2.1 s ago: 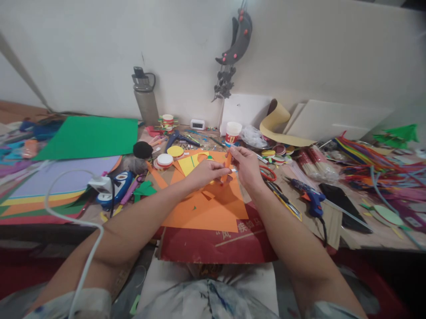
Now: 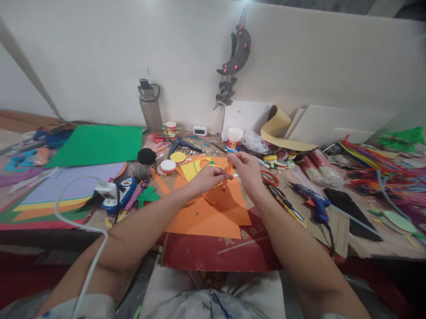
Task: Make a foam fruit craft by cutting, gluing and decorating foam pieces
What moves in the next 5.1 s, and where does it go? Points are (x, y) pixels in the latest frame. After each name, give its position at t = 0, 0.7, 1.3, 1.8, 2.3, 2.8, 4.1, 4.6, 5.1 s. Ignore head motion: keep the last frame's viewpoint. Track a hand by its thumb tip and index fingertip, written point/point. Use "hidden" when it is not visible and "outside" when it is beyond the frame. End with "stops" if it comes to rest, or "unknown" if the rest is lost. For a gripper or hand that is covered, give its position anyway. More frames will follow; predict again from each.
orange foam strip: (229, 168) (230, 168) (227, 157) (229, 166) (231, 168) (213, 152) (217, 157) (221, 163) (221, 163)
left hand: (234, 178)/(230, 185) (232, 179)/(231, 185) (230, 173)/(224, 180) (231, 175)/(228, 184) (233, 179)/(229, 187) (217, 156)/(219, 158) (221, 161)/(218, 166) (220, 169)/(219, 172) (221, 169)/(219, 170)
right hand: (229, 154)/(229, 160) (231, 152)/(229, 160) (222, 160)/(227, 168) (228, 154)/(231, 163) (233, 150)/(234, 159) (227, 164)/(222, 154) (218, 165)/(218, 167) (222, 162)/(223, 162) (223, 161)/(223, 162)

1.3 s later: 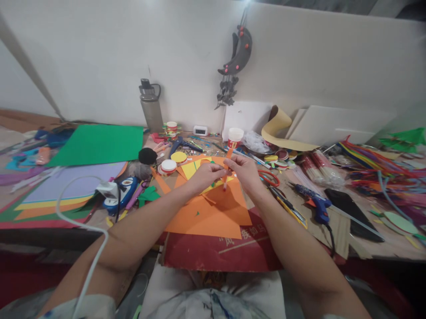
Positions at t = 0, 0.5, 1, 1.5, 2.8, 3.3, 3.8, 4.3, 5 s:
orange foam strip: (228, 157) (230, 166) (232, 168) (214, 152) (218, 157) (222, 163) (222, 163) (223, 164) (219, 159)
left hand: (230, 173)/(225, 180) (232, 175)/(229, 184) (233, 180)/(230, 187) (218, 156)/(220, 158) (222, 161)/(218, 166) (221, 169)/(219, 172) (222, 169)/(220, 170) (224, 168)/(223, 169) (222, 162)/(218, 163)
right hand: (223, 160)/(228, 168) (228, 155)/(232, 163) (234, 150)/(235, 159) (228, 164)/(223, 154) (219, 165)/(219, 167) (223, 162)/(224, 162) (223, 161)/(224, 162) (224, 161)/(226, 160) (220, 163)/(222, 162)

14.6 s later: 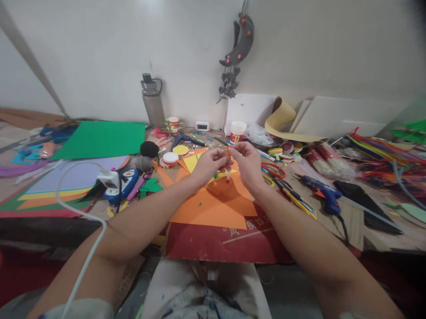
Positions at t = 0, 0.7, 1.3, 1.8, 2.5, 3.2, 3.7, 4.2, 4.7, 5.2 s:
orange foam strip: (228, 152) (228, 152) (228, 153) (225, 148) (223, 146) (214, 146) (213, 149) (206, 140) (199, 141) (201, 143)
scissors with yellow and red handles: (269, 169) (269, 169) (269, 169) (269, 169) (269, 169) (269, 169) (249, 165) (192, 116) (206, 132) (206, 132)
left hand: (234, 157)/(229, 158) (235, 156)/(229, 159) (234, 155)/(227, 159) (224, 149)/(219, 150) (217, 145)/(218, 143) (214, 144)/(212, 144) (217, 147)/(212, 146) (206, 141)/(202, 139) (199, 142)/(196, 140) (202, 145)/(199, 143)

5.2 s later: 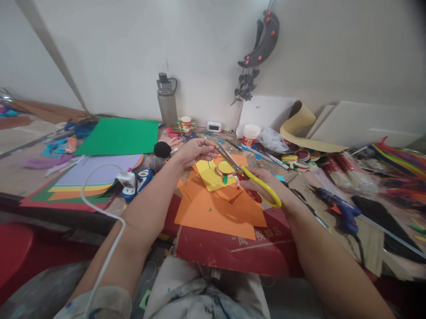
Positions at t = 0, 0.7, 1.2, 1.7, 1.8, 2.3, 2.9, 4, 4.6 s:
orange foam strip: (214, 147) (214, 149) (213, 149) (213, 149) (213, 148) (212, 149) (212, 149) (238, 159) (242, 159)
scissors with yellow and red handles: (240, 170) (240, 170) (239, 171) (238, 171) (239, 170) (237, 171) (236, 174) (303, 160) (288, 160)
left hand: (214, 149)/(212, 147) (220, 156)/(213, 153) (219, 156)/(213, 153) (219, 157)/(213, 153) (219, 157)/(212, 153) (219, 156)/(212, 153) (218, 156)/(212, 152) (241, 150)/(229, 154) (249, 159)/(239, 156)
right hand: (238, 186)/(233, 178) (236, 186)/(231, 180) (233, 185)/(230, 182) (234, 185)/(230, 182) (235, 185)/(229, 181) (236, 176)/(228, 178) (235, 176)/(229, 180) (252, 160)/(262, 144) (244, 164)/(256, 151)

